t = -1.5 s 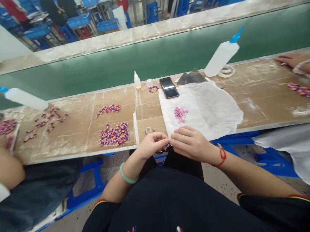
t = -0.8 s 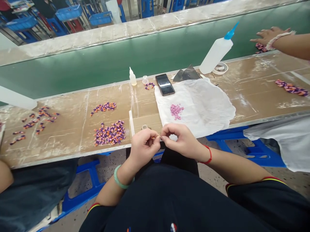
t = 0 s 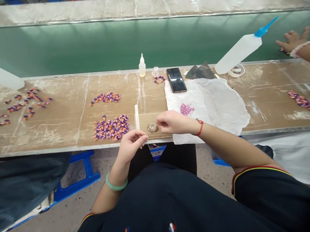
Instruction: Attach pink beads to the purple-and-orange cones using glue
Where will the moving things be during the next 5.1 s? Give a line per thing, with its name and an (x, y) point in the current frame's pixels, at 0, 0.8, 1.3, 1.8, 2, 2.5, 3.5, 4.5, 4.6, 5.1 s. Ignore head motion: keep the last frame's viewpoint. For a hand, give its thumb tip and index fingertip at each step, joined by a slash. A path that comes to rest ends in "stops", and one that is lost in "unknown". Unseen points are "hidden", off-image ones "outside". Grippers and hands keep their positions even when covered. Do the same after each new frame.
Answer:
purple-and-orange cone: (147, 139) (144, 135) (151, 140) (153, 142) (152, 142) (152, 140) (93, 103) hidden hidden hidden
purple-and-orange cone: hidden hidden hidden hidden hidden hidden hidden (94, 146) (105, 158) (149, 150)
tiny pink bead: hidden (152, 130) (154, 139) (155, 141) (155, 141) (155, 140) hidden hidden hidden hidden
left hand: (149, 136)/(145, 139) (146, 138)/(143, 136) (152, 143)/(149, 140) (155, 146)/(151, 144) (154, 145)/(152, 143) (154, 144)/(151, 142) (92, 105)/(91, 104) (100, 146)/(97, 145) (109, 153)/(106, 151) (151, 150)/(147, 149)
right hand: (163, 127)/(166, 128) (154, 131)/(156, 132) (158, 140)/(159, 141) (159, 143)/(158, 147) (157, 143)/(158, 147) (158, 142)/(165, 144) unknown

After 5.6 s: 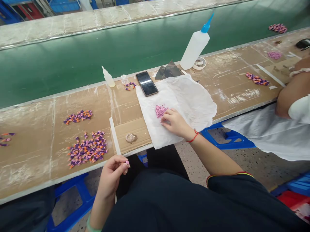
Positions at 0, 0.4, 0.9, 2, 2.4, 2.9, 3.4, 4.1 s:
purple-and-orange cone: (127, 164) (128, 166) (139, 157) (140, 157) (132, 157) (134, 159) (118, 159) (109, 161)
tiny pink bead: hidden hidden (155, 127) (140, 152) (134, 153) (135, 155) (130, 137) (121, 145)
left hand: (129, 163)/(126, 164) (129, 165)/(126, 166) (139, 155)/(139, 151) (136, 155)/(138, 155) (133, 153)/(132, 160) (134, 156)/(131, 162) (120, 160)/(118, 159) (110, 164)/(111, 161)
right hand: (163, 122)/(163, 125) (162, 122)/(162, 125) (155, 127)/(157, 130) (140, 151)/(140, 154) (136, 151)/(136, 155) (137, 156)/(139, 159) (134, 138)/(137, 139) (122, 146)/(127, 146)

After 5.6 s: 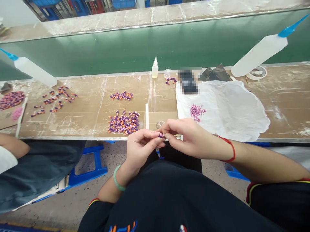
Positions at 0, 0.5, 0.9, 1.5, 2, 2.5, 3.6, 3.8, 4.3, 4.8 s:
purple-and-orange cone: (161, 135) (153, 128) (153, 122) (111, 98) (113, 98) hidden hidden hidden hidden hidden
purple-and-orange cone: hidden hidden hidden hidden hidden (121, 104) (113, 112) (125, 120) (158, 132) (161, 136)
tiny pink bead: (163, 135) (155, 128) (154, 121) hidden hidden hidden hidden hidden hidden hidden
left hand: (164, 139)/(158, 137) (154, 126)/(151, 129) (153, 120)/(152, 124) (110, 103)/(112, 102) (110, 101)/(110, 100) (122, 106)/(119, 105) (115, 111)/(112, 111) (127, 121)/(124, 119) (160, 131)/(154, 130) (163, 135)/(160, 136)
right hand: (167, 136)/(169, 141) (164, 129)/(163, 131) (164, 123)/(162, 126) (186, 111)/(186, 116) (206, 111)/(204, 115) (219, 114)/(219, 115) (225, 116)/(224, 118) (220, 119)/(220, 120) (198, 121)/(197, 123) (196, 120)/(194, 123)

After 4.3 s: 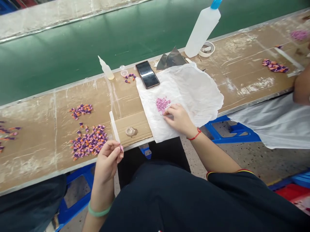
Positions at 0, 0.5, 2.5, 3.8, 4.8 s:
purple-and-orange cone: (121, 148) (127, 150) (139, 152) (118, 149) (113, 150)
tiny pink bead: hidden hidden hidden (134, 136) (127, 131)
left hand: (121, 147)/(118, 146) (127, 149)/(127, 149) (142, 148)/(140, 149) (120, 151)/(120, 150) (115, 151)/(114, 151)
right hand: (166, 116)/(165, 118) (164, 115)/(163, 118) (147, 148)/(141, 151) (135, 136)/(139, 139) (128, 131)/(132, 133)

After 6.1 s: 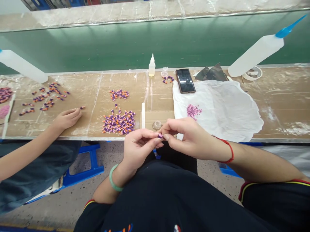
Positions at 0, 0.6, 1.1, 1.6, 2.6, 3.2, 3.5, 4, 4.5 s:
purple-and-orange cone: (160, 136) (141, 127) hidden hidden hidden hidden hidden hidden hidden
purple-and-orange cone: (116, 105) (116, 105) (116, 108) (119, 104) (168, 132) (179, 134) (177, 135) (177, 137) (155, 134)
tiny pink bead: (162, 136) (143, 126) hidden hidden hidden hidden hidden hidden hidden
tiny pink bead: hidden hidden hidden hidden hidden (182, 131) (180, 132) (179, 133) (162, 122)
left hand: (163, 139)/(157, 139) (145, 129)/(142, 128) (114, 106)/(113, 107) (119, 105)/(118, 104) (170, 132)/(166, 133) (183, 133)/(178, 135) (180, 134)/(176, 137) (180, 136)/(174, 138) (157, 135)/(154, 137)
right hand: (166, 136)/(167, 142) (166, 126)/(165, 130) (180, 118)/(179, 124) (200, 112)/(197, 115) (190, 120)/(189, 122) (185, 128)/(184, 134) (183, 130)/(181, 137) (180, 133)/(183, 137) (164, 123)/(165, 128)

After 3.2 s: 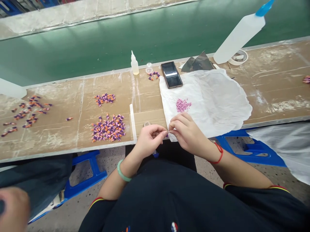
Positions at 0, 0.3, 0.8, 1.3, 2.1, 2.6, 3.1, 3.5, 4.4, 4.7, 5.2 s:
purple-and-orange cone: (167, 135) (166, 137) (163, 140) (138, 139) (131, 142) (124, 145) (125, 149) (127, 148) (131, 141) (121, 129) (99, 103)
tiny pink bead: (169, 131) (168, 133) (166, 135) (151, 123) (145, 130) (141, 136) (143, 141) (143, 140) (142, 135) hidden hidden
left hand: (170, 133)/(167, 136) (168, 135)/(165, 138) (168, 137)/(162, 139) (145, 139)/(143, 140) (141, 141)/(140, 141) (139, 143)/(138, 141) (141, 146)/(139, 144) (142, 145)/(140, 144) (143, 139)/(141, 137) (122, 129)/(125, 131) (100, 104)/(98, 107)
right hand: (172, 128)/(172, 134) (171, 130)/(169, 138) (167, 134)/(170, 138) (152, 124)/(154, 129) (152, 123)/(153, 125) (140, 136)/(146, 137) (143, 142)/(147, 144) (144, 141)/(147, 144) (153, 129)/(155, 132) (178, 114)/(181, 117) (183, 111)/(185, 114)

